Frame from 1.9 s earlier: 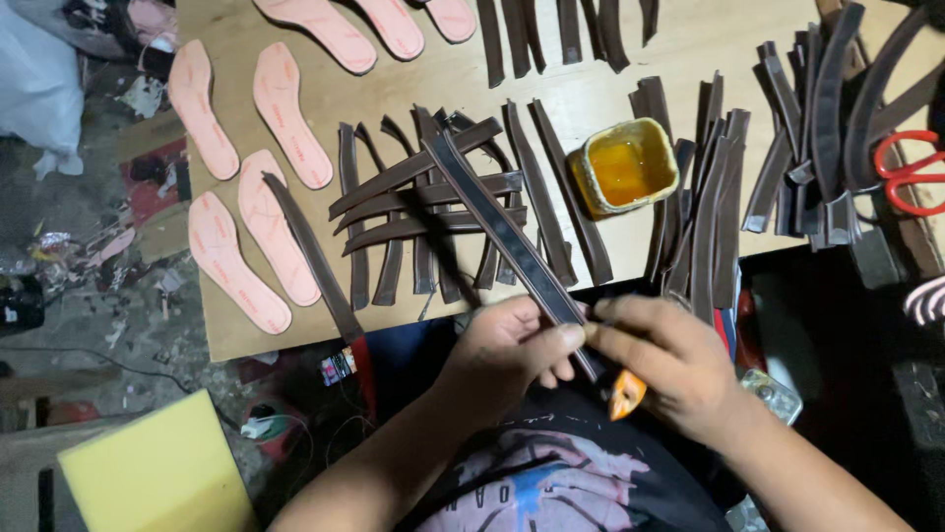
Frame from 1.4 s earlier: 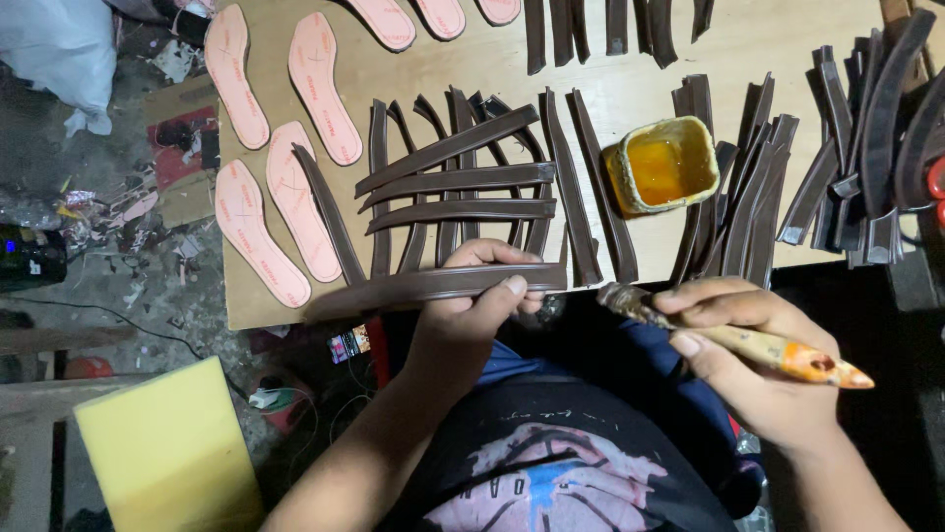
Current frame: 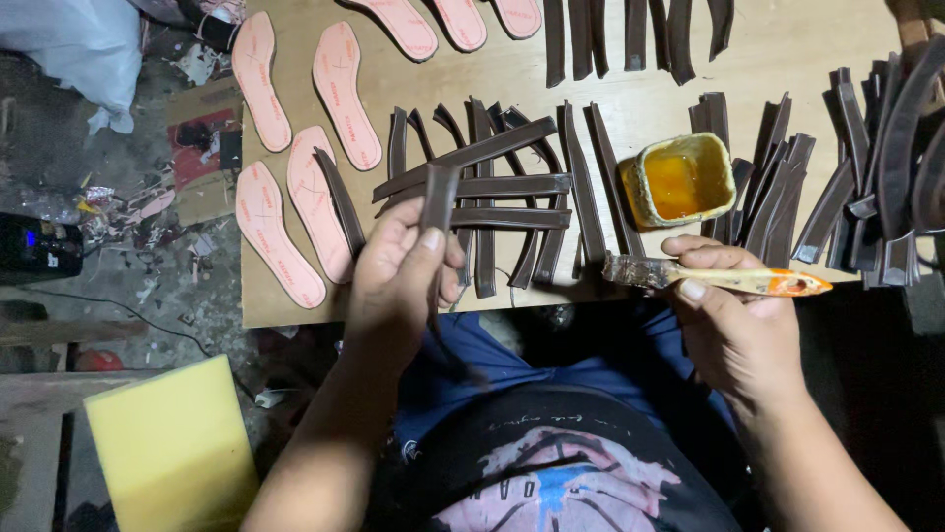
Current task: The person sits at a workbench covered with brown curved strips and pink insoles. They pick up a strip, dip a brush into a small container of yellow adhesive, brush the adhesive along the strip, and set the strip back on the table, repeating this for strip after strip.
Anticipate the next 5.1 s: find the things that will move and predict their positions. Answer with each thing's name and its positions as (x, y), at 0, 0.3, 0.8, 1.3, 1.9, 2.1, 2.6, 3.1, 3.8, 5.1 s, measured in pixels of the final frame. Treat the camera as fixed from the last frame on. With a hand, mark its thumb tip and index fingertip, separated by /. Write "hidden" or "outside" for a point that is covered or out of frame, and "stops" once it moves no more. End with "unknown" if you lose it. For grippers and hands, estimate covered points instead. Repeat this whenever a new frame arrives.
orange-handled glue brush: (716, 276) (708, 265) (680, 267) (588, 298) (768, 28) outside outside (801, 81) (745, 274) (697, 330)
brown curved strip: (436, 259) (515, 281) (516, 269) (518, 253) outside outside outside (748, 13) stops
brown curved strip: hidden hidden hidden hidden hidden hidden hidden hidden (739, 201) (412, 309)
left hand: (444, 238)/(447, 209) (513, 285)/(533, 280) (515, 269)/(542, 264) (494, 234)/(504, 216) (421, 293)/(426, 267) (366, 328)/(371, 303) (349, 342)/(351, 318) (361, 338)/(361, 315) (423, 325)/(430, 307) (528, 300)/(520, 298)
right hand: (689, 285)/(694, 263) (672, 286)/(687, 252) (640, 280)/(656, 260) (610, 310)/(587, 271) (755, 61)/(769, 42) (762, 17)/(787, 7) (732, 24)/(757, 15) (764, 118)/(789, 100) (734, 290)/(767, 276) (655, 343)/(671, 323)

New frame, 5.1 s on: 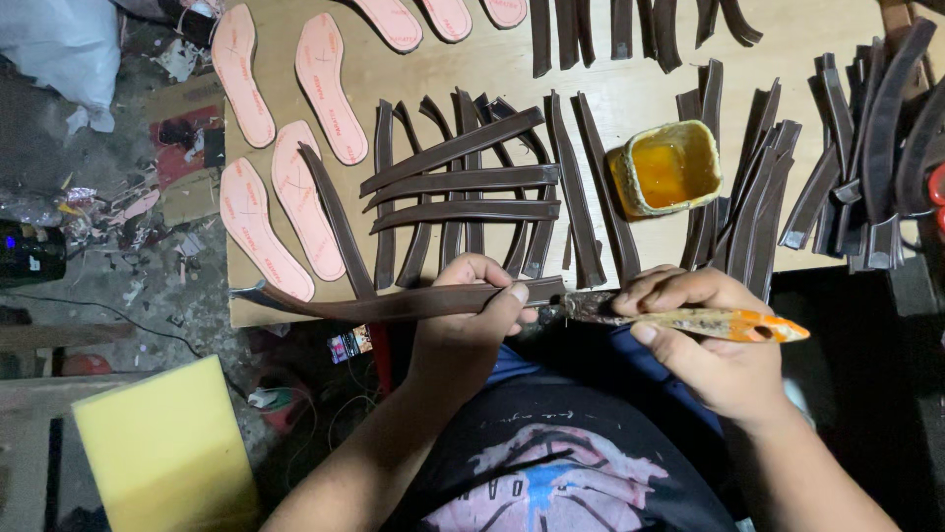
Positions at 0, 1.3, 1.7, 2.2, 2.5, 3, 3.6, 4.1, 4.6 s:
orange-handled glue brush: (687, 318) (698, 154) (747, 208) (724, 249) (676, 282) (652, 296) (642, 289) (591, 301) (585, 271)
brown curved strip: (402, 304) (286, 267) (281, 249) (456, 249) (505, 261) (500, 260) (496, 217) (490, 240) (484, 199)
left hand: (518, 292)/(511, 290) (359, 241)/(324, 210) (241, 232)/(262, 203) (466, 258)/(482, 267) (509, 271)/(526, 260) (512, 270)/(524, 263) (504, 233)/(499, 227) (439, 184)/(438, 173) (437, 184)/(429, 161)
right hand: (645, 332)/(661, 311) (669, 169)/(690, 152) (709, 215)/(721, 197) (718, 259)/(726, 236) (646, 299)/(664, 282) (620, 309)/(628, 296) (619, 287)/(611, 262) (561, 310)/(557, 291) (565, 276)/(561, 262)

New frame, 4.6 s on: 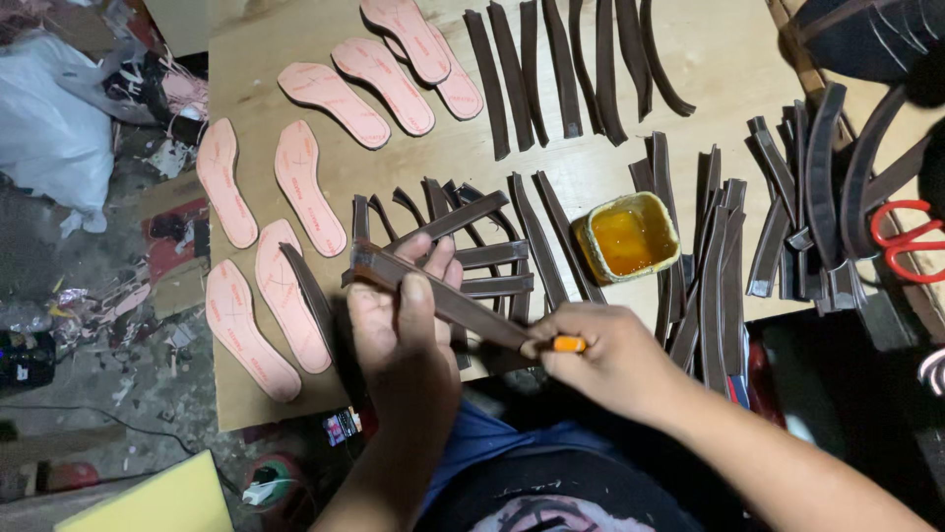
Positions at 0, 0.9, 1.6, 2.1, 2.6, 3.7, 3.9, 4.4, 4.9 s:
orange-handled glue brush: (564, 344) (729, 52) (723, 378) (752, 440) (714, 409) (632, 411) (680, 375) (701, 350) (663, 325)
brown curved strip: (450, 303) (685, 31) (699, 68) stops
brown curved strip: hidden hidden (713, 288) (727, 283) (407, 309) (384, 307) (379, 290) (462, 312) (491, 368)
left hand: (410, 281)/(402, 257) (278, 419)/(297, 396) (326, 430)/(324, 415) (525, 426)/(537, 400) (507, 349)/(512, 348) (507, 360)/(513, 347) (440, 330)/(429, 295) (452, 326)/(474, 316) (473, 366)/(517, 345)
right hand: (545, 352)/(540, 337) (700, 79)/(734, 73) (693, 395)/(740, 377) (688, 428)/(717, 408) (673, 443)/(651, 371) (615, 420)/(615, 399) (660, 392)/(661, 373) (655, 361)/(662, 331) (619, 339)/(627, 314)

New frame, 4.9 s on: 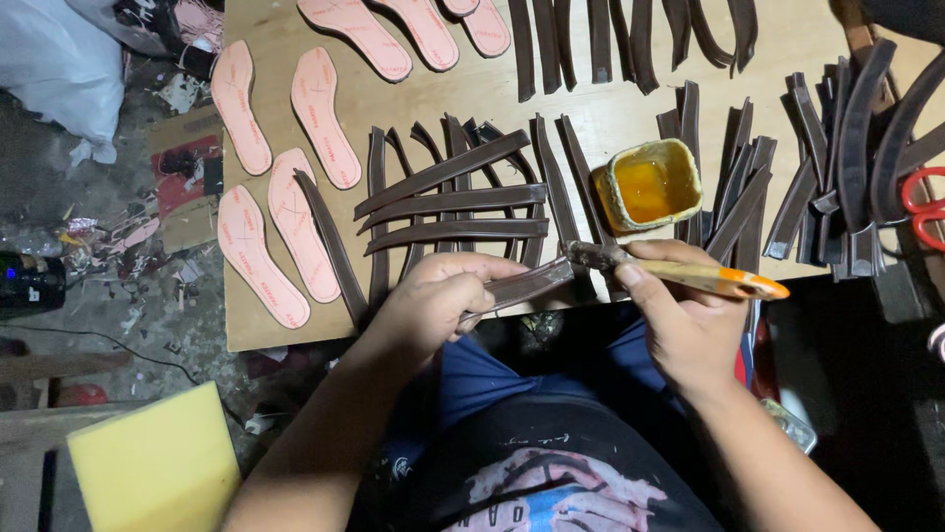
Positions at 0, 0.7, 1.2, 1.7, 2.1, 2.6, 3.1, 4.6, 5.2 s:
orange-handled glue brush: (676, 270) (663, 270) (580, 306) (805, 1) outside (686, 284) (731, 290) (627, 361) (661, 297)
brown curved strip: (502, 293) (461, 262) (472, 235) outside outside (777, 22) stops
brown curved strip: (738, 216) (738, 216) (738, 216) (738, 216) (738, 216) (757, 196) (810, 204) (389, 251) (347, 219)
left hand: (482, 297)/(526, 283) (471, 247)/(489, 239) (469, 253)/(460, 215) (365, 344)/(373, 325) (351, 353)/(360, 332) (374, 361)/(378, 342) (466, 362)/(471, 344) (503, 301)/(481, 256) (380, 234)/(383, 207)
right hand: (630, 283)/(640, 259) (614, 276)/(612, 259) (584, 306)/(573, 280) (773, 32)/(803, 18) (777, 11)/(809, 6) (670, 294)/(715, 271) (705, 295)/(738, 263) (606, 365)/(613, 353) (655, 308)/(650, 281)

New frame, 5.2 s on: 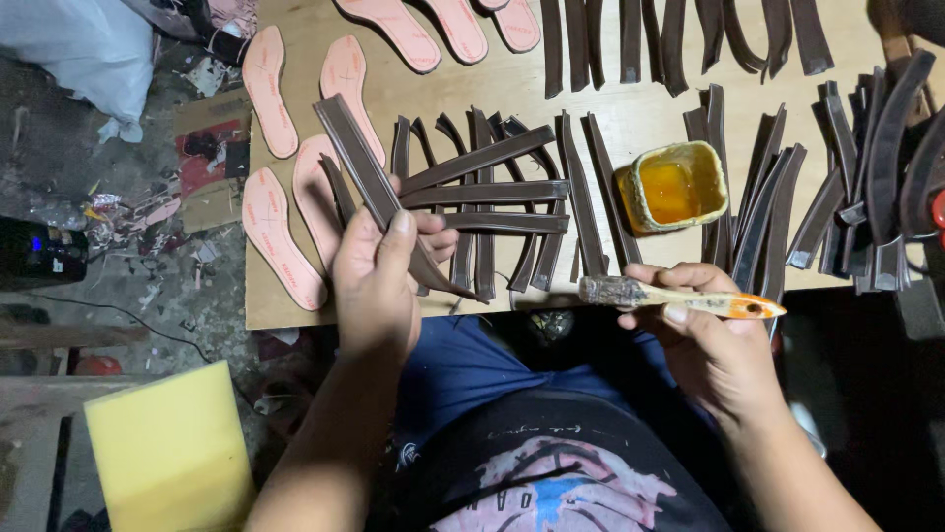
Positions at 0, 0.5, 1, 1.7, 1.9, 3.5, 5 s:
orange-handled glue brush: (679, 299) (709, 272) (675, 271) (640, 280) (551, 343) (851, 12) (782, 192)
brown curved strip: (378, 199) (504, 274) (491, 271) (475, 246) (463, 253) outside (842, 10)
left hand: (404, 220)/(407, 193) (502, 291)/(529, 280) (485, 284)/(532, 251) (478, 248)/(491, 233) (444, 234)/(447, 222) (357, 331)/(360, 318) (513, 322)/(524, 306)
right hand: (672, 309)/(669, 281) (669, 290)/(685, 261) (625, 277)/(642, 256) (612, 284)/(596, 263) (559, 350)/(540, 316) (855, 38)/(877, 27) (751, 192)/(746, 166)

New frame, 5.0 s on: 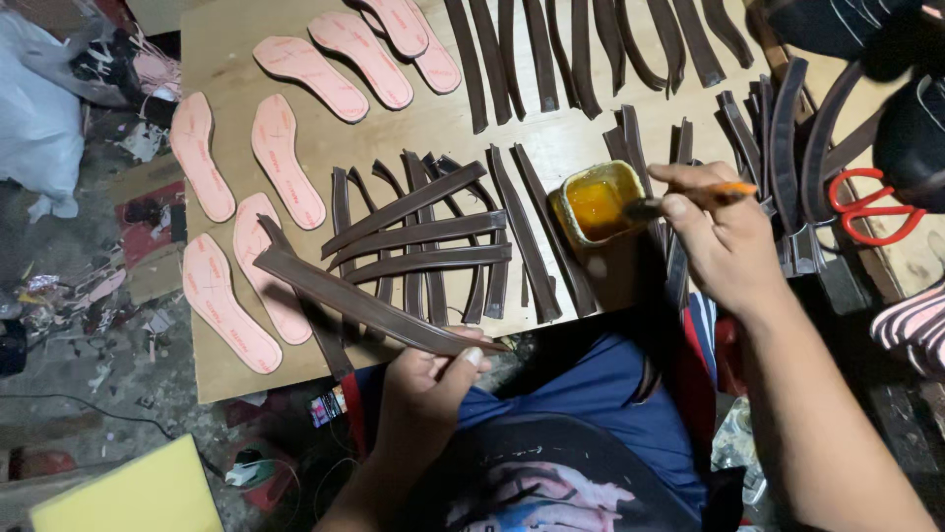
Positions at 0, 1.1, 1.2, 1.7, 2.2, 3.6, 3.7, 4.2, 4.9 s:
orange-handled glue brush: (694, 199) (606, 344) (622, 344) (600, 342) (646, 298) (613, 305) (571, 338) (556, 316) (538, 28)
brown curved strip: (372, 310) (374, 290) (368, 290) (356, 285) (342, 286) (409, 308) (417, 300) (458, 280) (504, 32)
left hand: (470, 356)/(480, 337) (471, 308)/(478, 300) (468, 311)/(475, 303) (463, 311)/(470, 300) (352, 283)/(365, 262) (391, 290)/(409, 282) (402, 283)/(418, 290) (421, 349)/(426, 322) (419, 404)/(420, 407)
right hand: (667, 203)/(660, 179) (576, 360)/(578, 347) (574, 351)/(579, 340) (555, 355)/(555, 342) (624, 308)/(613, 284) (590, 319)/(571, 291) (572, 353)/(541, 314) (575, 324)/(556, 286) (533, 65)/(535, 56)

